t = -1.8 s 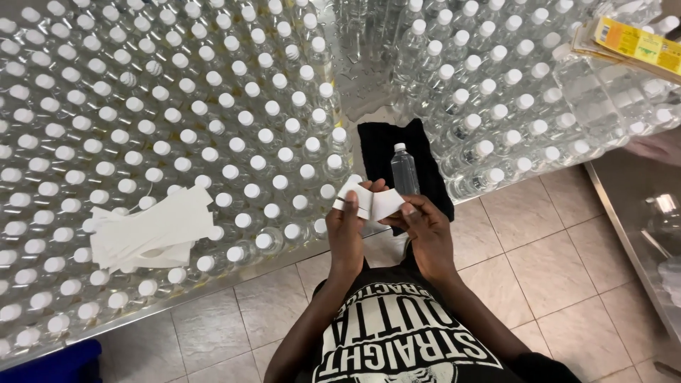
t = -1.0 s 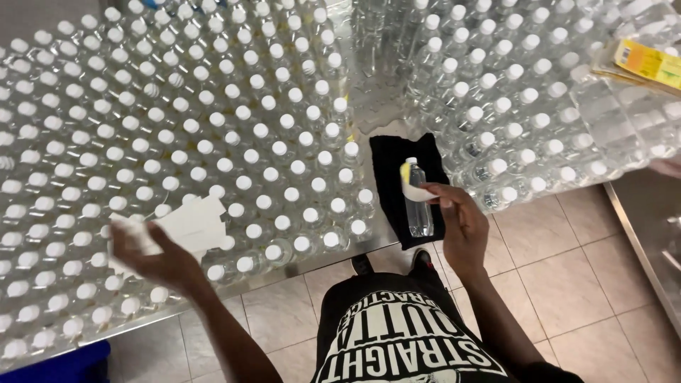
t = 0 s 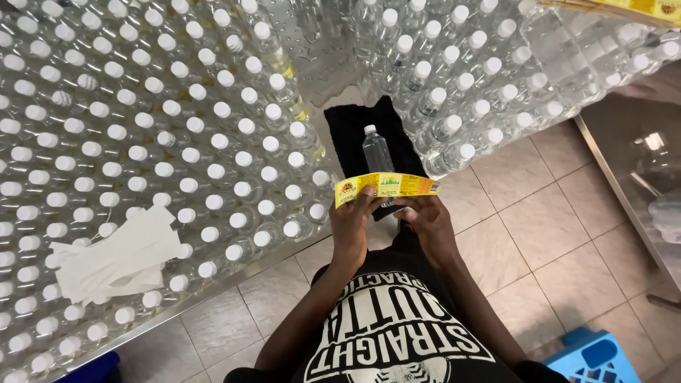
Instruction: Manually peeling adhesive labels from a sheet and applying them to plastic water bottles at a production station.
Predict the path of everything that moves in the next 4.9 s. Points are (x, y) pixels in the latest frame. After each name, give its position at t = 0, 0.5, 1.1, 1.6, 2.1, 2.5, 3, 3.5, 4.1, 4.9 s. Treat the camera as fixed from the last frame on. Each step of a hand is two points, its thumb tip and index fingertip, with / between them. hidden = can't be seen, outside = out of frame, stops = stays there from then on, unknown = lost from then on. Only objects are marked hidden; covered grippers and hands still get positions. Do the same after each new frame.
clear plastic bottle with white cap: (379, 163) (379, 163) (379, 163) (379, 163) (380, 166) (378, 173) (328, 204) (316, 222) (380, 204) (452, 224)
yellow adhesive label: (386, 186) (391, 185) (387, 187) (385, 188) (385, 187) (414, 201) (370, 198) (359, 226) (329, 218) (406, 202)
left hand: (371, 188)/(366, 181) (377, 186)/(369, 186) (375, 185)/(369, 186) (375, 187)/(370, 188) (377, 188)/(370, 188) (359, 197)/(330, 161) (320, 191)/(303, 181) (333, 214)/(296, 197) (417, 226)/(362, 177) (409, 195)/(402, 181)
right hand: (405, 216)/(410, 199) (401, 179)/(407, 178) (397, 181)/(404, 177) (394, 181)/(400, 179) (389, 187)/(405, 181) (413, 224)/(447, 158) (355, 243)/(367, 207) (347, 246)/(342, 183) (379, 217)/(391, 168) (440, 248)/(424, 198)

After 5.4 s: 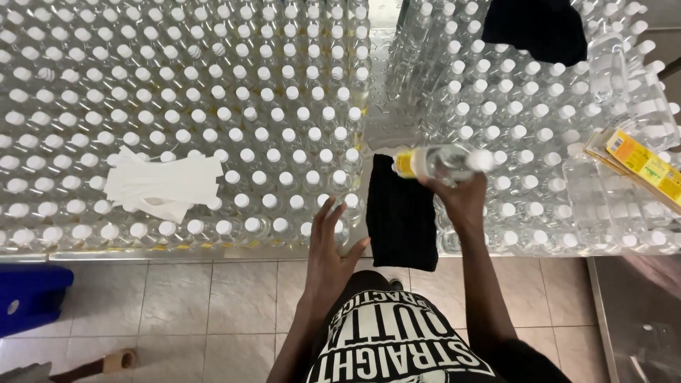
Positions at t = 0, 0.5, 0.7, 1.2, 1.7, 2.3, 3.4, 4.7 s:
clear plastic bottle with white cap: (438, 164) (368, 115) stops
yellow adhesive label: (405, 164) hidden hidden hidden hidden (375, 133) stops
clear plastic bottle with white cap: hidden hidden hidden (421, 21) (414, 78) (405, 220) (417, 218) (417, 218)
yellow adhesive label: hidden hidden hidden hidden hidden hidden (621, 167) (484, 219)
white label backing strip: hidden hidden hidden hidden hidden hidden (640, 166) (507, 219)
left hand: (370, 240)/(344, 204) (289, 242)/(268, 216) (278, 223)/(259, 199) (261, 255)/(251, 231) (275, 211)/(277, 201) (346, 224)/(353, 218) (482, 248)/(486, 226) (454, 208)/(457, 200)
right hand: (422, 178)/(442, 162) (367, 128)/(373, 103) (373, 134)/(377, 110) (413, 40)/(432, 2) (410, 80)/(464, 61) (398, 196)/(414, 186) (633, 191)/(642, 180) (517, 222)/(512, 218)

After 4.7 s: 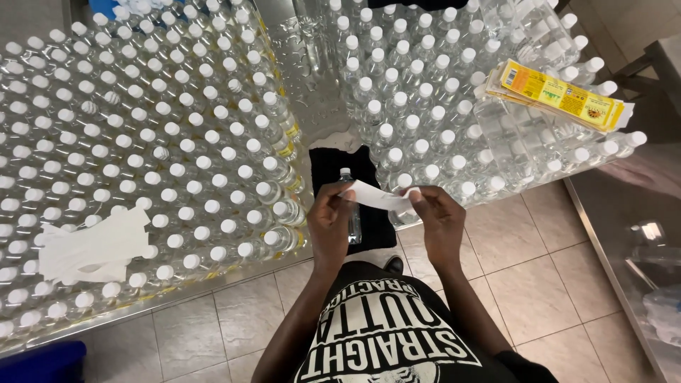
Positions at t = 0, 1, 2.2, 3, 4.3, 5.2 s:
yellow adhesive label: (380, 197) (397, 187) (394, 185) (354, 189) (348, 243) (358, 224)
white label backing strip: (380, 197) (397, 189) (201, 201) (97, 240) stops
left hand: (350, 195)/(351, 186) (366, 220)/(365, 205) (140, 218)/(147, 200) (297, 230)/(285, 205) (346, 236)/(331, 196) (345, 224)/(339, 224)
right hand: (410, 191)/(405, 188) (430, 183)/(439, 172) (430, 182)/(434, 161) (372, 198)/(368, 183) (353, 227)/(359, 223) (367, 223)/(372, 226)

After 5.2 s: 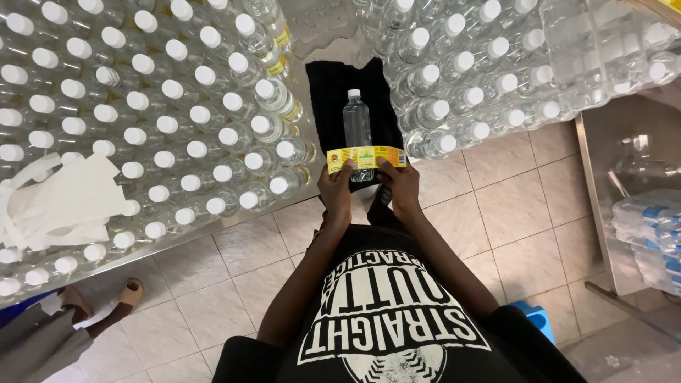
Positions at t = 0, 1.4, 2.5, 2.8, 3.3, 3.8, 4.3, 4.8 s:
clear plastic bottle with white cap: (359, 135) (359, 141) (350, 158) (348, 162) (413, 157) (419, 192) (396, 194) (298, 61)
yellow adhesive label: (366, 159) (360, 158) (368, 188) (376, 188) (359, 153) (374, 169) (357, 167) (295, 79)
left hand: (353, 159)/(344, 158) (354, 162)/(345, 159) (370, 145)/(341, 122) (365, 155)/(337, 123) (419, 189)/(391, 152) (390, 176)/(368, 144) (365, 173)/(339, 138) (310, 214)/(300, 185)
right hand: (377, 157)/(382, 159) (363, 157)/(376, 154) (364, 188)/(392, 134) (376, 198)/(381, 142) (389, 165)/(421, 132) (378, 203)/(414, 152) (369, 197)/(396, 146) (298, 80)/(314, 42)

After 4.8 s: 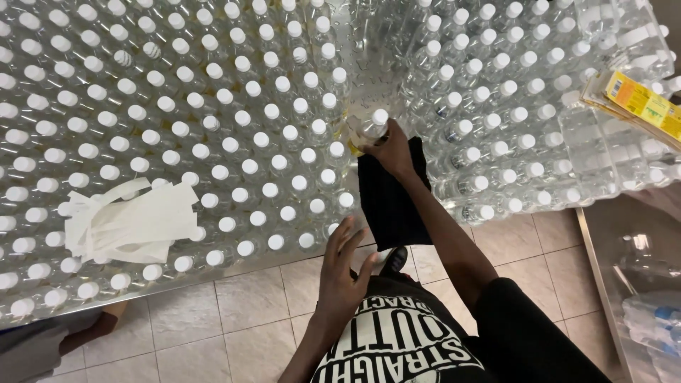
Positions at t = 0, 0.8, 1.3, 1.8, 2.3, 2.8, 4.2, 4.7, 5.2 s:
clear plastic bottle with white cap: (368, 131) (352, 137) stops
clear plastic bottle with white cap: hidden hidden hidden hidden hidden hidden hidden (389, 2) (404, 204)
left hand: (374, 256)/(368, 229) (331, 228)/(331, 214) (310, 245)/(308, 231) (302, 224)/(308, 218) (302, 231)/(308, 224) (305, 226)/(311, 220) (303, 228)/(309, 222) (315, 240)/(322, 234) (369, 255)/(377, 253)
right hand: (359, 146)/(376, 119) (380, 38)/(380, 13) outside outside outside outside outside (386, 2)/outside (391, 181)/(403, 166)

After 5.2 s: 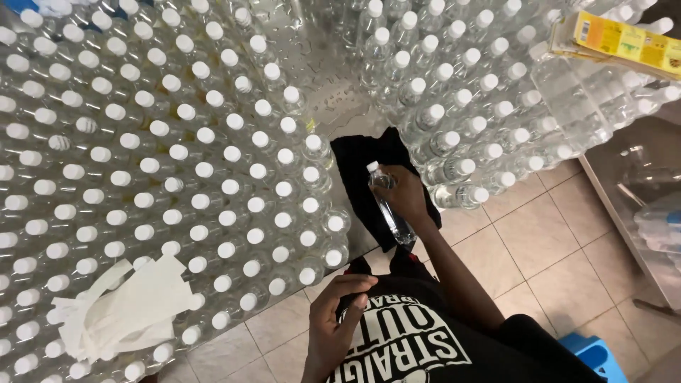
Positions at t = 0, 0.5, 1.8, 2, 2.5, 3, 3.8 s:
yellow label with white backing: hidden hidden (500, 196) (499, 205) (487, 229) (416, 225) (425, 230)
left hand: (363, 293)/(371, 287) (405, 288)/(413, 278) (478, 198)/(465, 176) (480, 208)/(471, 192) (474, 219)/(471, 203) (394, 222)/(366, 203) (421, 274)/(406, 239)
right hand: (371, 185)/(380, 165) (408, 168)/(415, 144) (514, 204)/(514, 180) (495, 211)/(506, 186) (488, 210)/(487, 204) (495, 229)/(487, 229) (416, 249)/(414, 244)

